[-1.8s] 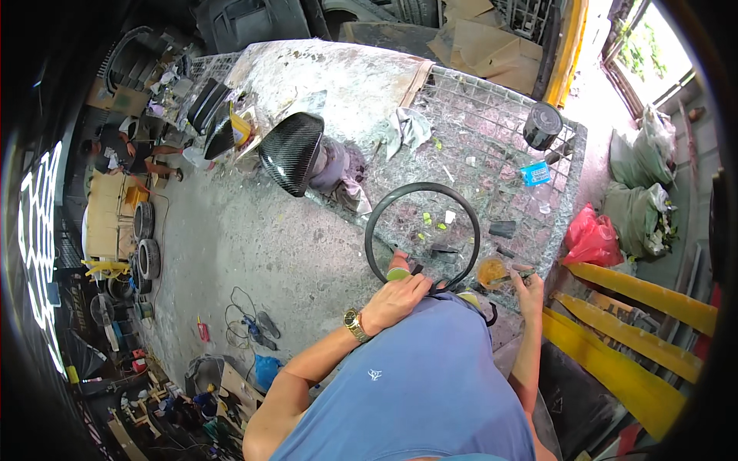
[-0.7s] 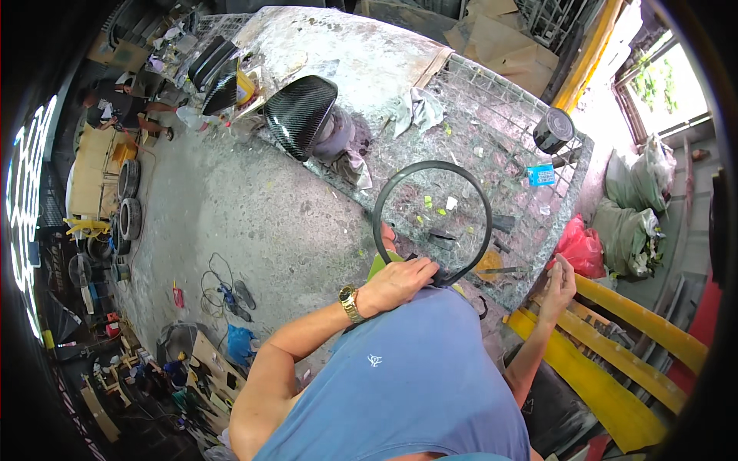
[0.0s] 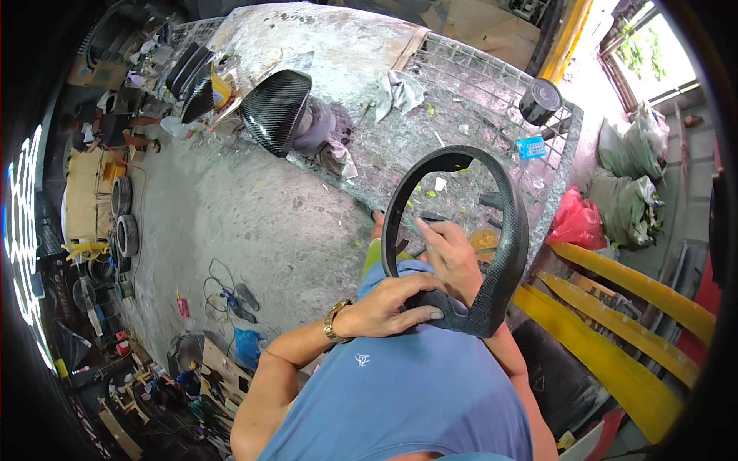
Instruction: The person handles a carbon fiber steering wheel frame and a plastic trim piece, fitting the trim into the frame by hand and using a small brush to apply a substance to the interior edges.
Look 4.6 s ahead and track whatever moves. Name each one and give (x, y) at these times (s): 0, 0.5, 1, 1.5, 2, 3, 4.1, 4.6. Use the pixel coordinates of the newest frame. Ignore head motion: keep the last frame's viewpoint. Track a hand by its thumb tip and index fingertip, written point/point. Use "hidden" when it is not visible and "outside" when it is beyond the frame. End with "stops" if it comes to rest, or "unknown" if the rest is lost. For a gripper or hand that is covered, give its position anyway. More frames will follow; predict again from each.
carbon fiber ring-shaped frame: (457, 240) (446, 219) (426, 175) (425, 191) (418, 189) (375, 166) (419, 177) (430, 178)
dark gray sandpaper piece: (432, 217) (432, 217) (432, 217) (432, 217) (432, 217) (429, 219) (456, 243) (435, 260)
left hand: (437, 317)/(445, 292) (443, 293)/(446, 268) (450, 234)/(445, 211) (355, 205)/(337, 175) (369, 242)/(363, 211) (350, 237)/(316, 217) (388, 239)/(348, 207) (409, 238)/(375, 221)
right hand: (434, 241)/(422, 218) (434, 266)/(429, 244) (461, 242)/(458, 229) (497, 210)/(492, 198) (493, 176)/(485, 162) (431, 227)/(438, 215) (449, 256)/(436, 235) (427, 266)/(414, 247)

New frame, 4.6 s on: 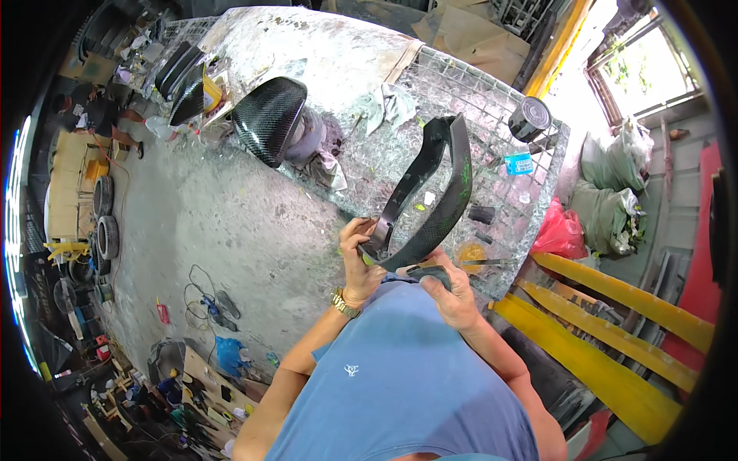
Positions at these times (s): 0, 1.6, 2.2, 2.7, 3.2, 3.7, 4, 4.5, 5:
carbon fiber ring-shaped frame: (422, 194) (431, 232) (441, 234) (447, 238) (448, 241) (452, 239) (460, 243) (469, 241) (385, 236)
dark gray sandpaper piece: (431, 275) (445, 252) (435, 249) (432, 258) hidden hidden hidden hidden (416, 229)
left hand: (400, 252)/(367, 235) (399, 211)/(404, 220) (403, 215)/(403, 228) (404, 215)/(402, 228) (408, 221)/(407, 234) (414, 214)/(412, 225) (417, 213)/(410, 226) (416, 208)/(408, 220) (389, 205)/(397, 210)
right hand: (422, 281)/(408, 262) (457, 253)/(447, 242) (442, 248)/(437, 244) (431, 263)/(434, 255) (421, 261)/(409, 249) (426, 256)/(413, 248) (424, 251)/(415, 241) (425, 241)/(417, 229) (429, 242)/(420, 225)

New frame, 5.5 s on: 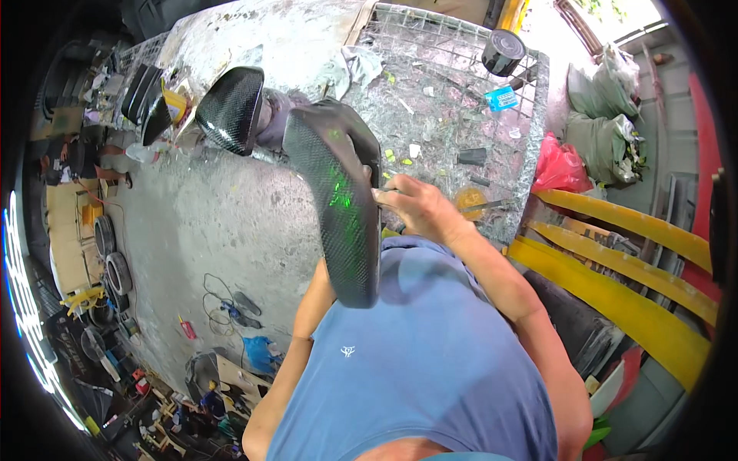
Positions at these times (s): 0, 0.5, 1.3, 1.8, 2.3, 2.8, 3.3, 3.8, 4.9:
carbon fiber ring-shaped frame: (340, 202) (346, 194) (319, 256) (326, 249) (332, 243) (332, 243) (337, 235) (348, 225) (256, 202)
dark gray sandpaper piece: (384, 191) (385, 202) (386, 219) (389, 212) (392, 212) (395, 213) hidden hidden (404, 207)
left hand: (362, 174)/(367, 177) (359, 171)/(372, 177) (344, 180)/(355, 183) unknown
right hand: (389, 208)/(374, 194) (382, 210)/(372, 201) (395, 246)/(386, 238) (399, 237)/(387, 230) (402, 223)/(389, 217) (407, 233)/(395, 225) (406, 215)/(393, 205) (411, 213)/(396, 202) (398, 219)/(394, 203)

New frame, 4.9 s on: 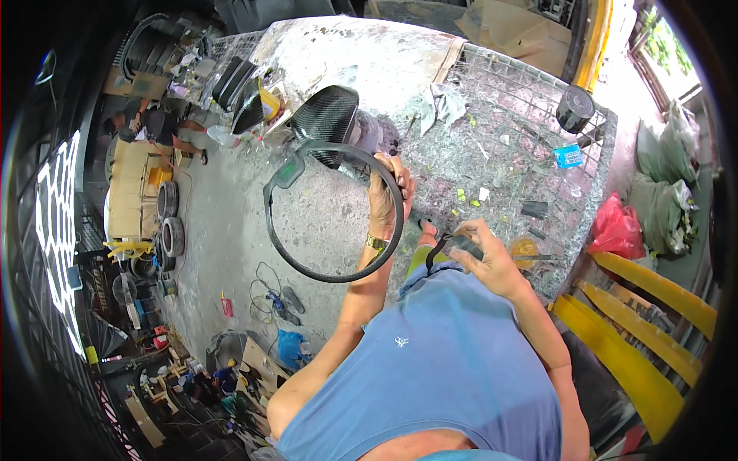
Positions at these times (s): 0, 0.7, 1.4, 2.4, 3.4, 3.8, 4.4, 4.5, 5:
carbon fiber ring-shaped frame: (334, 212) (375, 241) (387, 267) (378, 262) (390, 255) (396, 257) (399, 258) stops
dark gray sandpaper piece: (464, 244) (488, 234) (495, 249) (495, 236) (502, 233) (498, 239) (484, 261) (484, 269) (486, 228)
left hand: (377, 162)/(389, 170) (420, 185)/(439, 195) (433, 215)/(434, 203) (438, 223)/(430, 201) (446, 219)/(437, 200) (441, 200)/(430, 180) stops
right hand: (456, 254)/(456, 240) (488, 239)/(487, 228) (497, 272)/(497, 225) (490, 242)/(486, 233) (501, 237)/(496, 228) (493, 245)/(490, 229) (497, 270)/(459, 262) (498, 275)/(460, 272) (492, 241)/(458, 236)

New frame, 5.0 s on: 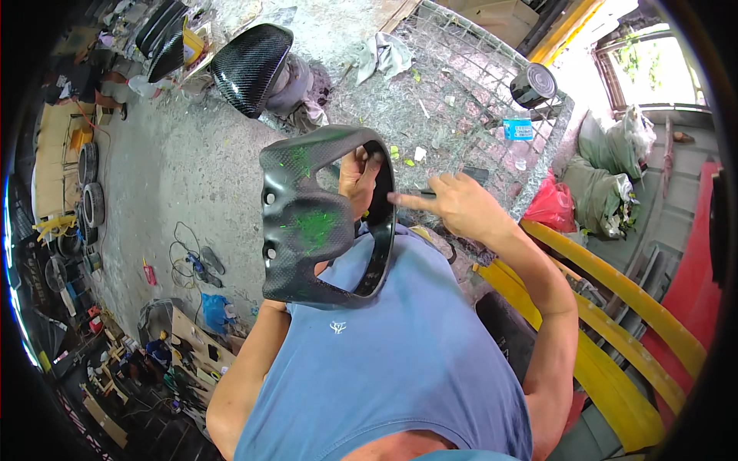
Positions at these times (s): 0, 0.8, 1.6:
carbon fiber ring-shaped frame: (326, 217) (442, 217) (446, 221)
dark gray sandpaper piece: (427, 194) (399, 208) (393, 237)
left hand: (380, 157)/(369, 131) (399, 172)/(401, 145) (403, 174)/(406, 145)
right hand: (432, 207)/(393, 201) (407, 216)/(402, 202) (404, 241)/(393, 231)

